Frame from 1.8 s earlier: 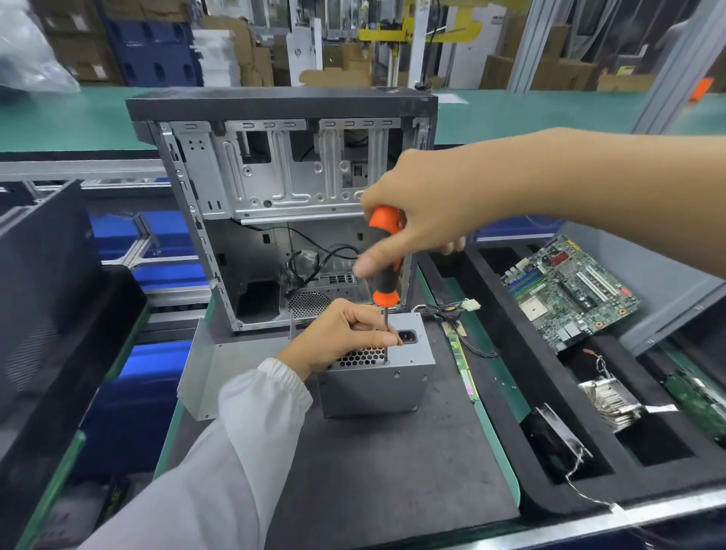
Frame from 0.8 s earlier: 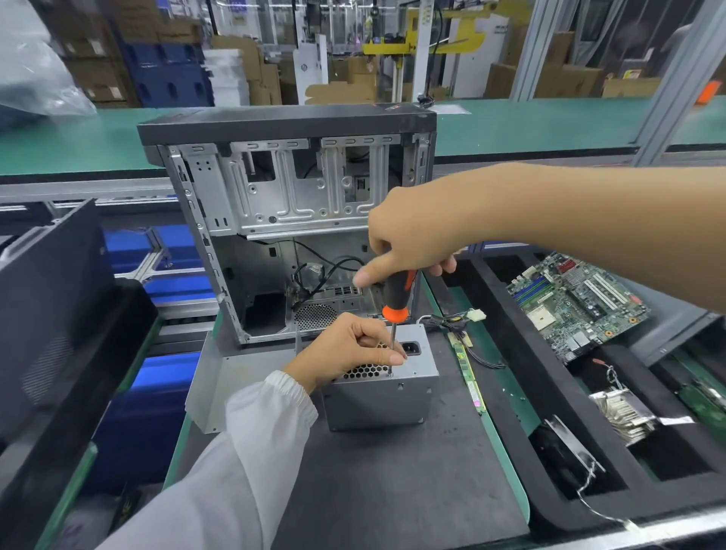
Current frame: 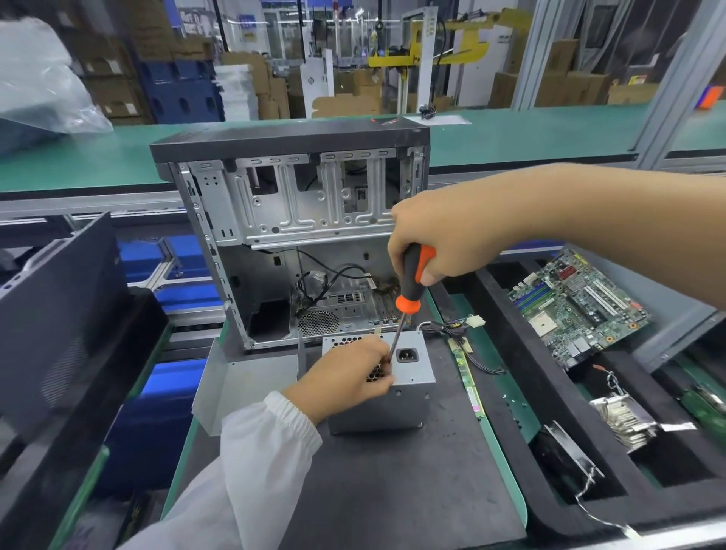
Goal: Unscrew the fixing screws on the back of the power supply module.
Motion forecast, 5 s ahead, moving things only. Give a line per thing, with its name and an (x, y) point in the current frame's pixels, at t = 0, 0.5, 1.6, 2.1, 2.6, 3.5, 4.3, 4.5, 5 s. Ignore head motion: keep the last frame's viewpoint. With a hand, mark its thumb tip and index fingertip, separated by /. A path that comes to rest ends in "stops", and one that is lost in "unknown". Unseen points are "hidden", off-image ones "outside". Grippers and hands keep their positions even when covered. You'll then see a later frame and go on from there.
orange and black screwdriver: (411, 293) (399, 296) (325, 356) (381, 279) (413, 287) (413, 293) (398, 283) (391, 282) (397, 280)
left hand: (391, 373)/(384, 370) (336, 321)/(319, 354) (185, 441)/(247, 429) (360, 349)/(339, 320) (411, 403)/(392, 329) (412, 405)/(392, 330) (415, 377)/(398, 329) (392, 321)/(403, 317) (394, 320)/(405, 321)
right hand: (417, 278)/(401, 277) (395, 287)/(407, 276) (340, 344)/(342, 363) (387, 263)/(394, 256) (402, 256)/(421, 241) (400, 259)/(420, 240) (388, 264)/(382, 235) (376, 265)/(371, 242) (369, 235)/(398, 226)

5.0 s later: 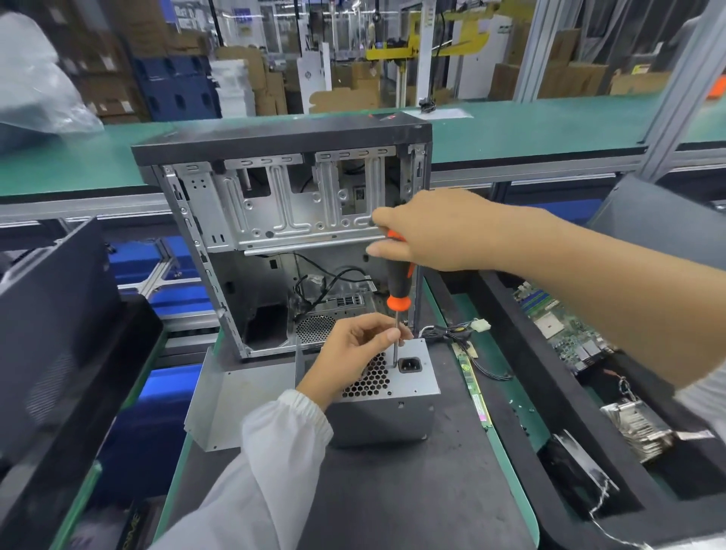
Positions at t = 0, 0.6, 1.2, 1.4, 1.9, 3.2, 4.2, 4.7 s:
left hand: (396, 330)/(407, 331) (395, 330)/(410, 334) (400, 335)/(415, 334) (402, 340)/(416, 339) (405, 340)/(419, 343) (403, 341)/(414, 356) (402, 342)/(415, 347) (400, 340)/(407, 355)
right hand: (367, 243)/(399, 232) (362, 249)/(415, 242) (366, 257)/(412, 256) (405, 275)/(380, 265) (399, 274)/(372, 272) (369, 259)/(400, 248) (392, 278)/(376, 252) (361, 285)/(388, 253)

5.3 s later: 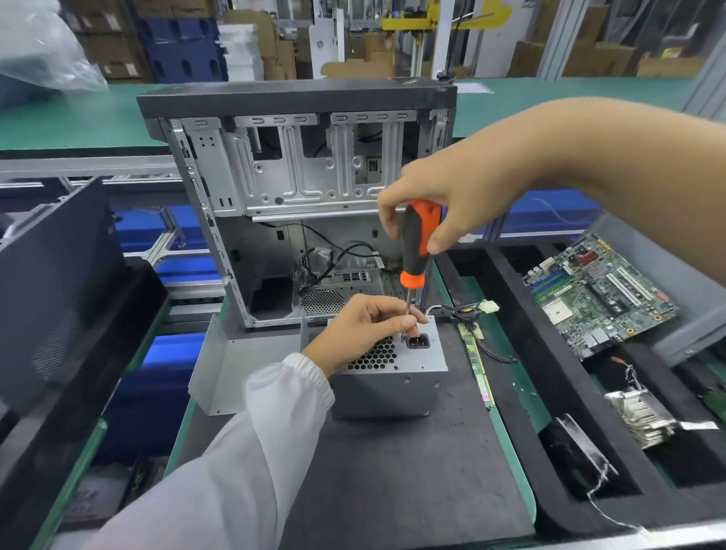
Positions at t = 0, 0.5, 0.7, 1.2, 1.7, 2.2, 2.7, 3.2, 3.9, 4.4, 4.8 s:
orange and black screwdriver: (414, 266) (404, 265) (407, 267) (421, 260) (446, 239) (462, 258) (460, 261) (459, 261) (458, 262) (455, 265) (448, 262)
left hand: (413, 318)/(423, 327) (413, 317)/(424, 324) (413, 319)/(424, 326) (397, 339)/(409, 327) (396, 306)/(394, 311) (415, 289)/(419, 318) (438, 311)/(445, 308) (439, 313)/(445, 307) (439, 313)/(448, 312) (438, 311)/(447, 307) (441, 311)/(449, 315)
right hand: (412, 254)/(399, 235) (378, 257)/(383, 224) (394, 235)/(403, 223) (429, 224)/(408, 215) (453, 200)/(444, 191) (463, 222)/(457, 217) (464, 228)/(454, 220) (463, 229)/(454, 221) (442, 230)/(479, 216) (447, 239)/(451, 223) (414, 242)/(442, 225)

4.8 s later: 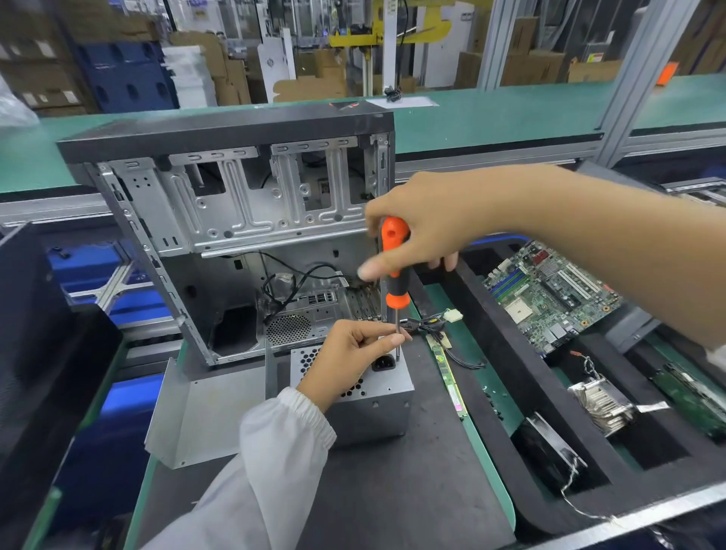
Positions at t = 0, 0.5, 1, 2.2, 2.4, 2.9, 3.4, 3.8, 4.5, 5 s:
orange and black screwdriver: (397, 288) (403, 291) (400, 291) (407, 289) (415, 291) (402, 290) (400, 288) (400, 288) (396, 290) (391, 289)
left hand: (401, 331)/(409, 334) (402, 335)/(409, 346) (403, 335)/(411, 346) (405, 338)/(407, 349) (405, 338)/(405, 351) (411, 323)/(420, 330) (412, 326)/(418, 344) (414, 324)/(420, 338) (413, 328)/(418, 344) (409, 327)/(416, 347)
right hand: (360, 273)/(389, 250) (372, 277)/(381, 252) (366, 290)/(370, 253) (410, 265)/(384, 260) (360, 276)/(387, 247) (385, 270)/(387, 263) (390, 260)/(388, 247) (382, 253)/(400, 241) (361, 276)/(407, 242) (351, 253)/(407, 241)

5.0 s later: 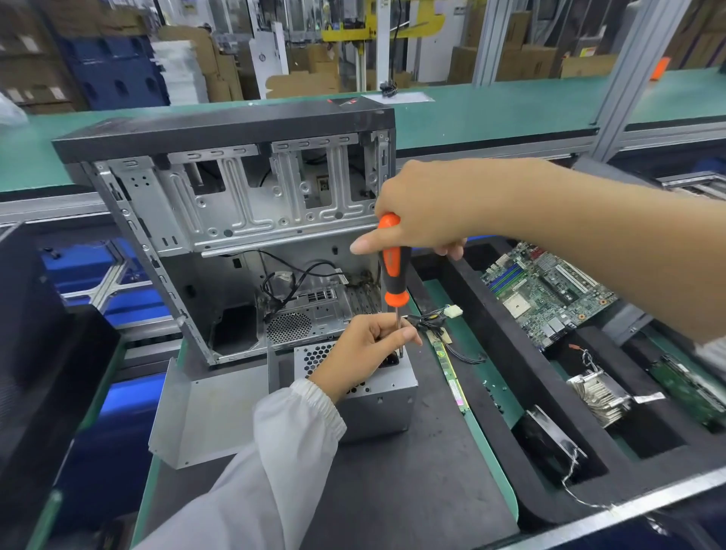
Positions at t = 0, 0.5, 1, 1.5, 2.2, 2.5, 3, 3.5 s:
orange and black screwdriver: (396, 286) (408, 286) (405, 286) (400, 289) (411, 284) (420, 271) (427, 257) (454, 277)
left hand: (412, 324)/(419, 343) (416, 322)/(421, 342) (414, 323)/(419, 345) (416, 324)/(422, 344) (408, 331)/(413, 335) (393, 346)/(398, 339) (406, 352)/(398, 351) (402, 342)/(400, 344)
right hand: (356, 251)/(411, 238) (383, 253)/(407, 244) (406, 256)/(388, 246) (385, 276)/(389, 248) (392, 248)/(394, 248) (401, 232)/(411, 231) (410, 215)/(422, 218) (425, 260)/(448, 247)

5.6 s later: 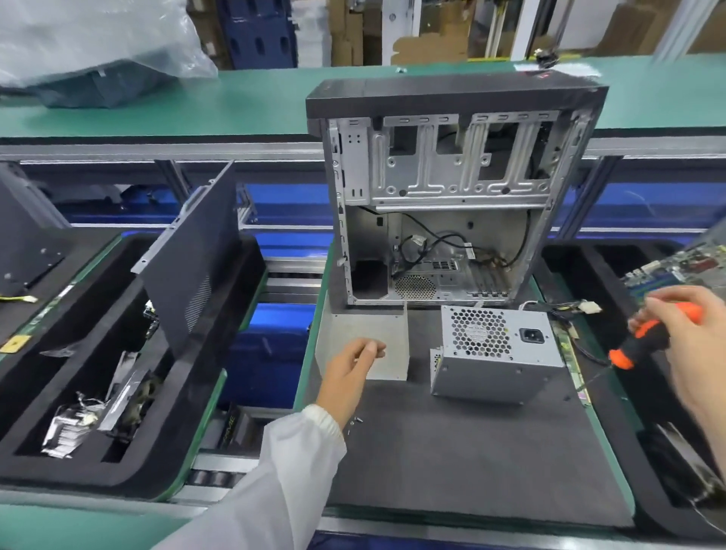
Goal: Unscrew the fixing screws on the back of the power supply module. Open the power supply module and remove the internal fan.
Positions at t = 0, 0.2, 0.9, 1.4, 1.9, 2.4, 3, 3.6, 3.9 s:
orange and black screwdriver: (632, 352) (624, 369) (619, 389) (610, 424) (588, 403) (604, 388) stops
grey metal power supply module: (495, 356) (495, 356) (498, 356) (485, 383) (494, 384) (494, 382) (490, 383) stops
left hand: (372, 348)/(387, 352) (427, 331)/(429, 335) (458, 370)/(456, 346) (452, 425)/(454, 400) (496, 397)/(490, 409) (505, 372)/(469, 395) (508, 369)/(473, 390) (502, 365)/(475, 389) (503, 365)/(474, 388)
right hand: (652, 299)/(651, 303) (556, 319)/(571, 336) (535, 366)/(538, 352) (557, 429)/(554, 419) (583, 463)/(559, 454) (525, 409)/(518, 400) (518, 415)/(516, 410) (525, 411)/(524, 409) (527, 391)/(524, 388)

